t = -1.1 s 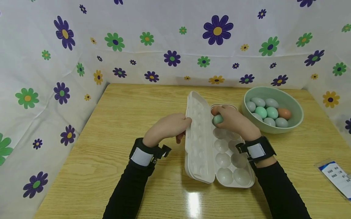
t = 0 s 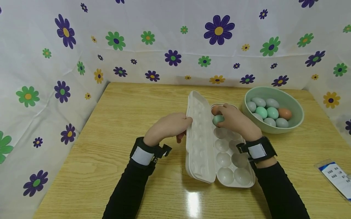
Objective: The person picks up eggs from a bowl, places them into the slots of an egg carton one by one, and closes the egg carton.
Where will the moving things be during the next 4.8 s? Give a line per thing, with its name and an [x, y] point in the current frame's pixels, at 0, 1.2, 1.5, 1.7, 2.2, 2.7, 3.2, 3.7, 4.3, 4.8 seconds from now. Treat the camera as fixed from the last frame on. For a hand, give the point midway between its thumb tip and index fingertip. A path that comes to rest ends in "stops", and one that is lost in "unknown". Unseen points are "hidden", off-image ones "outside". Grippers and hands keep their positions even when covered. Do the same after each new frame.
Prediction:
right hand: [208, 117] [209, 116] [212, 111] [213, 107] [225, 96] [239, 97] [245, 96] [245, 101] stops

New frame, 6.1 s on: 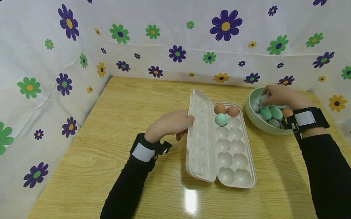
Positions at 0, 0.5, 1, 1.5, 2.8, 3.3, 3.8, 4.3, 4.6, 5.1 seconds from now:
gray egg: [264, 100] [266, 101] [265, 101] [265, 103] [259, 108] [250, 112] [242, 113] [237, 118] [235, 121] [235, 122]
right hand: [252, 100] [253, 101] [252, 101] [251, 103] [245, 107] [237, 110] [231, 112] [226, 116] [223, 118] [223, 119]

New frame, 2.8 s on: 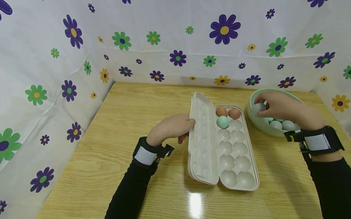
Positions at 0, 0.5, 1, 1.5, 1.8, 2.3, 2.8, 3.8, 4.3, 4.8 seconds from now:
gray egg: [259, 109] [251, 113] [243, 115] [238, 120] [237, 123] stops
right hand: [245, 109] [238, 112] [232, 114] [227, 118] [225, 120] [224, 121] [224, 121] [224, 120] [225, 121] [231, 113]

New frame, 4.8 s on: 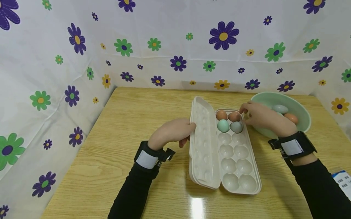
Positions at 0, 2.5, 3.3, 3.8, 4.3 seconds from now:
gray egg: [280, 109] hidden hidden hidden [273, 109]

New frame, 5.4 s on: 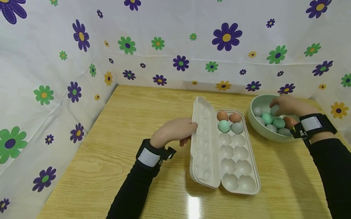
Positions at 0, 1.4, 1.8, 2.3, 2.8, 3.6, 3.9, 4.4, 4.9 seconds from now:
gray egg: [275, 110] [272, 110] [268, 111] [264, 112] [260, 114] [249, 121] [244, 126] [235, 132] [230, 134]
right hand: [262, 111] [258, 111] [254, 112] [249, 113] [246, 115] [233, 124] [229, 128] [222, 131] [217, 134]

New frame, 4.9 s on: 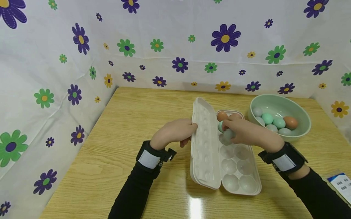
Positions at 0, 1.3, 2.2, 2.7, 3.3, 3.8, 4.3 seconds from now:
right hand: [217, 134] [215, 136] [216, 135] [223, 128] [246, 113] [259, 109] [264, 110]

